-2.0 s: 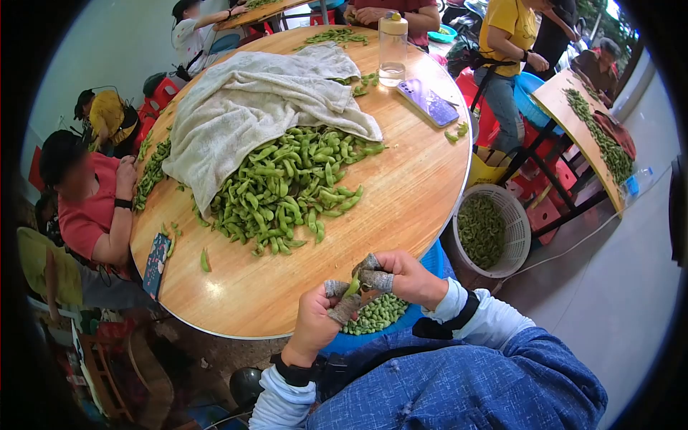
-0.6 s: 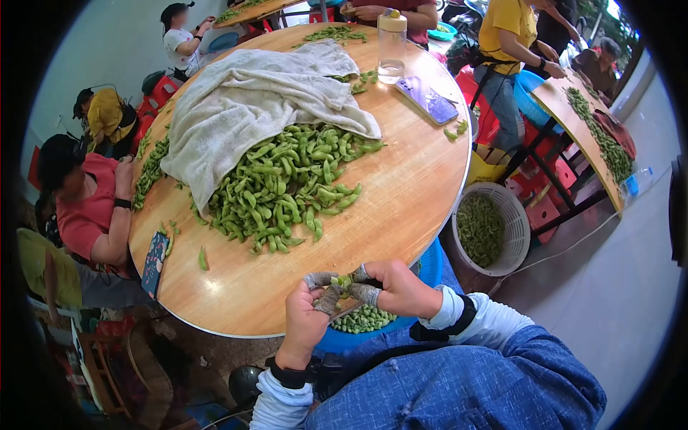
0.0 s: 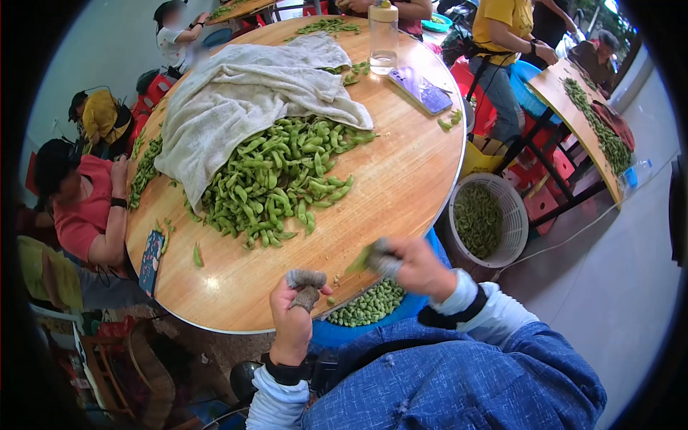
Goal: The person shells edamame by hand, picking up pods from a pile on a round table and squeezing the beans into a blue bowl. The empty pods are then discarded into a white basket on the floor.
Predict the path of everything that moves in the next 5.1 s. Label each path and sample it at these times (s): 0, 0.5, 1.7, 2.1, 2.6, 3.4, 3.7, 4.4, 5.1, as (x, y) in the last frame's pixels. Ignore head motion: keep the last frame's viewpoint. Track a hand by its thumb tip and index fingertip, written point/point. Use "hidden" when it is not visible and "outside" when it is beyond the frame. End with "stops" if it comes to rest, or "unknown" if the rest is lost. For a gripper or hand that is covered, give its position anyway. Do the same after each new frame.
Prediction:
green edamame pod: (360, 260) (500, 205) hidden hidden hidden hidden hidden hidden hidden
green edamame pod: (198, 255) (198, 255) (198, 255) (197, 254) (300, 270) (343, 292) (342, 282) (343, 282) (333, 281)
pile of edamame pods: (273, 178) (273, 178) (277, 192) (283, 195) stops
left hand: (314, 287)/(317, 277) (359, 314)/(358, 291) (275, 235)/(259, 210) (198, 260)/(191, 260) (302, 278)/(289, 268) (341, 304)/(349, 304) (346, 297)/(336, 288) (345, 299)/(338, 292) (341, 290)/(330, 284)
right hand: (373, 262)/(368, 259) (502, 190)/(498, 185) (342, 192)/(331, 180) (382, 235)/(374, 226) (340, 274)/(326, 254) (354, 289)/(345, 284) (355, 281)/(347, 282) (352, 280)/(346, 282) (346, 282)/(334, 283)

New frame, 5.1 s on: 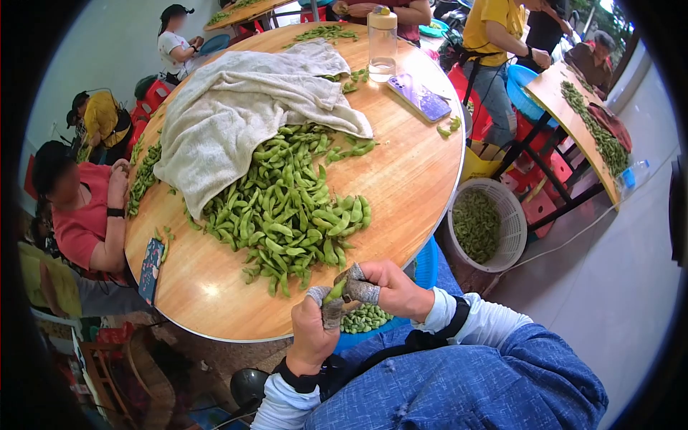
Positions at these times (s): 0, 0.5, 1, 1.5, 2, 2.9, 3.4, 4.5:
green edamame pod: (335, 290) (334, 297) (349, 300) (452, 228) hidden hidden hidden hidden
green edamame pod: hidden hidden hidden hidden hidden (327, 243) (608, 108) hidden
left hand: (344, 299)/(333, 292) (311, 281)/(329, 294) (346, 306)/(347, 307) (333, 279)/(330, 269) (340, 222)/(333, 217) (305, 272)/(306, 258) (366, 341)/(376, 327) outside
right hand: (349, 291)/(337, 292) (348, 297)/(340, 289) (364, 306)/(360, 300) (456, 234)/(454, 227) (421, 253)/(419, 245) (344, 254)/(339, 242) (616, 108)/(609, 89) (374, 203)/(376, 194)

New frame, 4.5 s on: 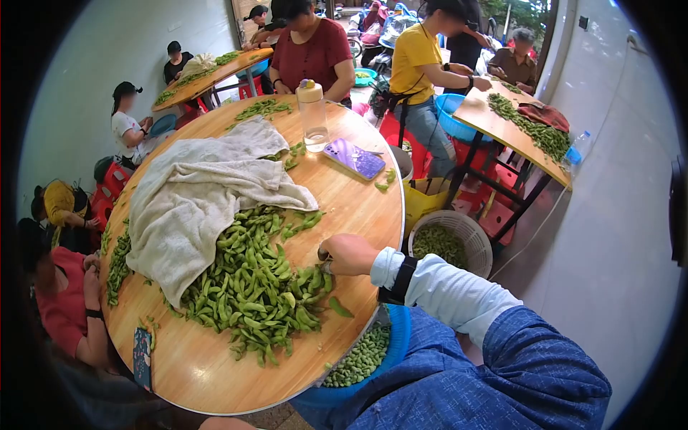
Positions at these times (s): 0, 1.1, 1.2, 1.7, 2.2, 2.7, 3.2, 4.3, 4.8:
green edamame pod: (325, 269) (315, 309) (313, 313) (323, 325) (331, 330) (322, 340) (328, 331) (330, 336) (316, 330)
left hand: outside (316, 321)/(317, 316) (315, 323)/(319, 321) (321, 334)/(328, 329) (325, 344)/(334, 342) (317, 336)/(327, 336) (323, 346)/(332, 341) (336, 347)/(323, 341) (300, 334)/(320, 333)
right hand: (331, 267)/(331, 259) (315, 304)/(316, 304) (313, 308)/(311, 307) (333, 320)/(323, 321) (338, 324)/(334, 328) (374, 178)/(370, 182) (339, 324)/(335, 328) (339, 330)/(338, 335) (332, 327)/(319, 329)

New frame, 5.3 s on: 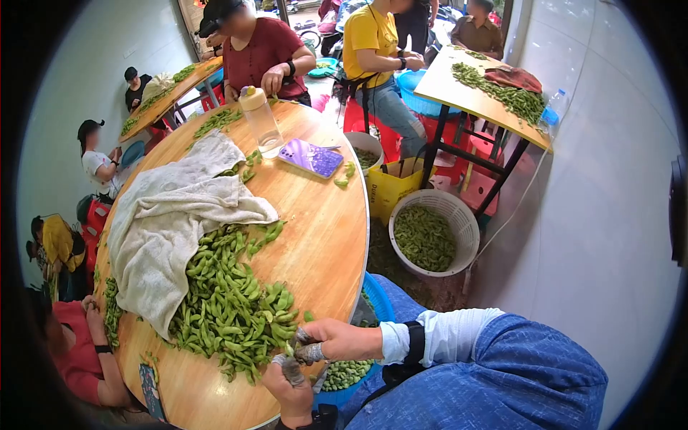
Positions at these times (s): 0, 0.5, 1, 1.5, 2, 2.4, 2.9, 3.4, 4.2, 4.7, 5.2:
green edamame pod: (308, 316) (308, 316) (308, 316) (308, 316) (308, 316) (308, 316) (312, 322) (305, 337) (311, 343) (319, 285) (308, 272)
green edamame pod: (289, 348) (291, 349) (278, 349) (275, 359) (279, 344) (391, 219) hidden hidden hidden hidden hidden
left hand: (293, 359)/(293, 361) (297, 355)/(294, 351) (282, 357)/(291, 353) (269, 349)/(286, 345) (293, 354)/(289, 342) (341, 370)/(334, 360) (319, 326)/(307, 315) (297, 344)/(288, 334) (305, 352)/(302, 350) (282, 330)/(270, 338) (275, 340)/(269, 339)
right hand: (297, 355)/(296, 356) (295, 341)/(290, 341) (287, 356)/(276, 350) (298, 356)/(284, 345) (294, 349)/(292, 346) (410, 226)/(409, 222) (349, 305)/(342, 293) (314, 344)/(307, 339) (312, 344)/(308, 345) (327, 293)/(323, 285) (313, 337)/(306, 331)

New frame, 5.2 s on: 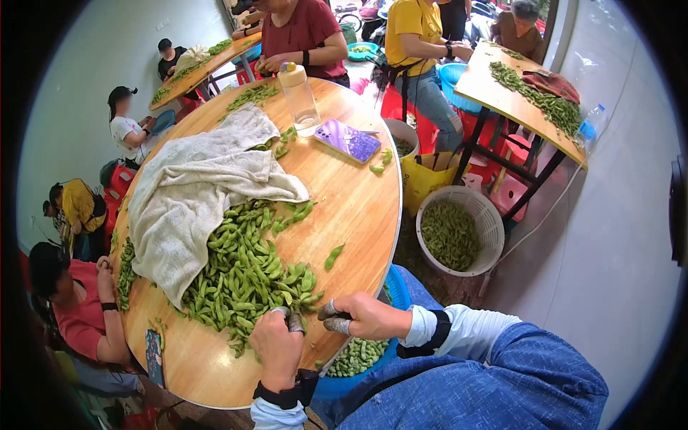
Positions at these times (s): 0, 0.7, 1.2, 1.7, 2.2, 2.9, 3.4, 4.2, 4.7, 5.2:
green edamame pod: (300, 319) (303, 337) (302, 334) (297, 326) (311, 329) (314, 334) (319, 334) (305, 333) (307, 337) (312, 336)
left hand: (290, 322)/(285, 321) (290, 336)/(291, 332) (306, 339)/(300, 329) (304, 335)/(292, 327) (309, 338)/(298, 333) (321, 347)/(309, 345) (315, 354)/(309, 348) (303, 342)/(307, 340) (289, 330)/(306, 330) (312, 337)/(315, 339)
right hand: (330, 324)/(324, 317) (309, 332)/(300, 329) (305, 332)/(298, 327) (305, 326)/(299, 321) (324, 327)/(316, 320) (325, 331)/(322, 332) (326, 331)/(325, 334) (316, 331)/(305, 333) (318, 337)/(315, 333) (323, 340)/(326, 336)

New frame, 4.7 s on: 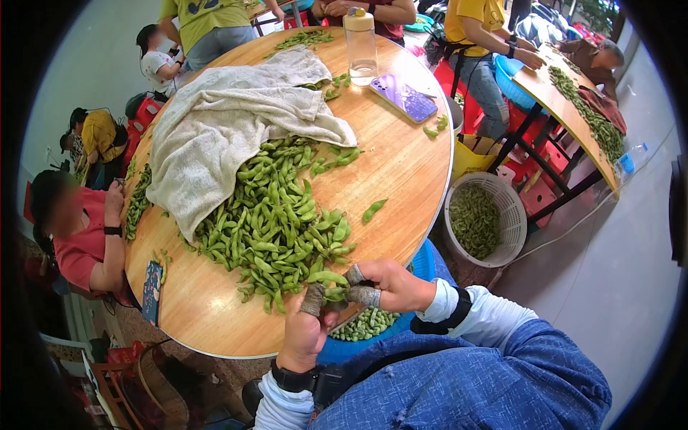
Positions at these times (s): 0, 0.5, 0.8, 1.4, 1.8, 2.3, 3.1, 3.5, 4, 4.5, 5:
green edamame pod: (334, 292) (340, 292) (335, 297) (340, 289) (337, 291) (350, 299) hidden hidden hidden hidden hidden
left hand: (317, 282)/(333, 285) (339, 294)/(341, 296) (329, 294)/(338, 291) (317, 298)/(312, 284) (333, 295)/(330, 288) (314, 283)/(336, 282) (353, 315)/(355, 299) (355, 310)/(348, 303) (335, 320)/(337, 307) (345, 304)/(348, 307) (334, 301)/(346, 304)
right hand: (349, 295)/(344, 290) (354, 299)/(356, 294) (350, 303)/(352, 297) (348, 286)/(352, 285) (358, 301)/(358, 294) (367, 303)/(364, 303) (353, 284)/(344, 282) (359, 291)/(351, 293) (358, 293)/(358, 298) (357, 293)/(346, 294) (357, 305)/(348, 304)

